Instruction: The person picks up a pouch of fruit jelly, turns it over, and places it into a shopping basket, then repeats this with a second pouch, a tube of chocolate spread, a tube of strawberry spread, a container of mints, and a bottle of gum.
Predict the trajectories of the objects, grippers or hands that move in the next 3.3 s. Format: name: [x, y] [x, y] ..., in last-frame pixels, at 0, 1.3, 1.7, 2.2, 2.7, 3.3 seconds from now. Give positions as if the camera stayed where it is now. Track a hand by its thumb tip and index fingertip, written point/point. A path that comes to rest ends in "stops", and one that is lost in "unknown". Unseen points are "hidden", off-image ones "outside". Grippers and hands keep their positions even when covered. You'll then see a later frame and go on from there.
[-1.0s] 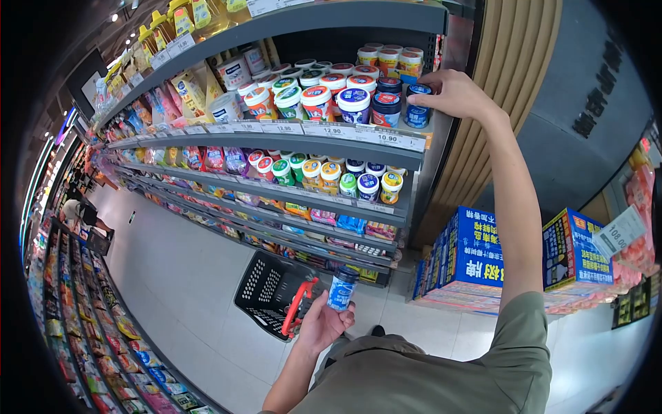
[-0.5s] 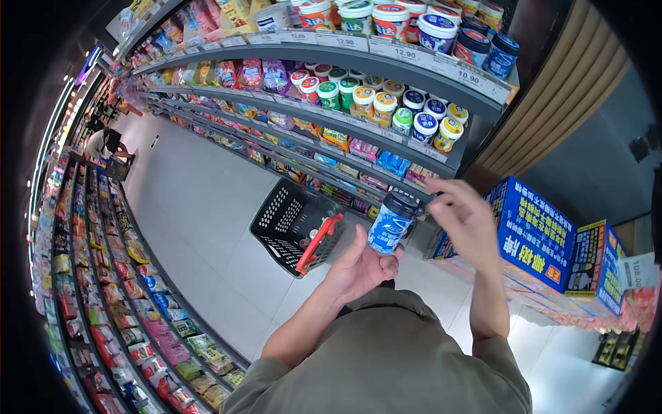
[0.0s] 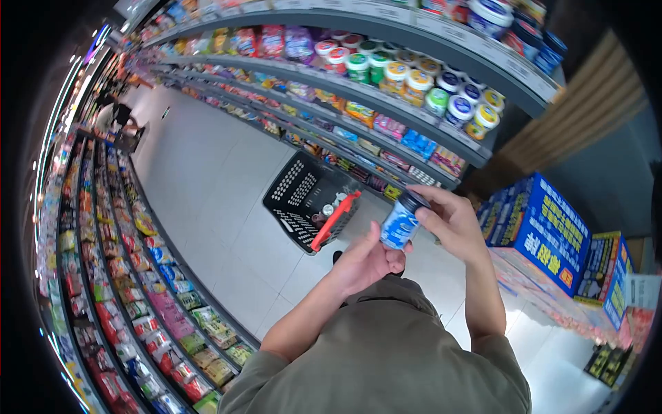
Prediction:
blue gum bottle with dark cap: [402, 219] [322, 206] [326, 209] stops
left hand: [366, 219]/[403, 232] [292, 338]/[298, 342] [281, 314]/[287, 316] [256, 305]/[263, 309] [250, 298]/[255, 302] [248, 306]/[253, 310]
right hand: [416, 216]/[412, 193] [309, 205]/[311, 197] [314, 206]/[315, 198] [313, 186]/[318, 187] [339, 230]/[341, 225] [335, 250]/[338, 246]

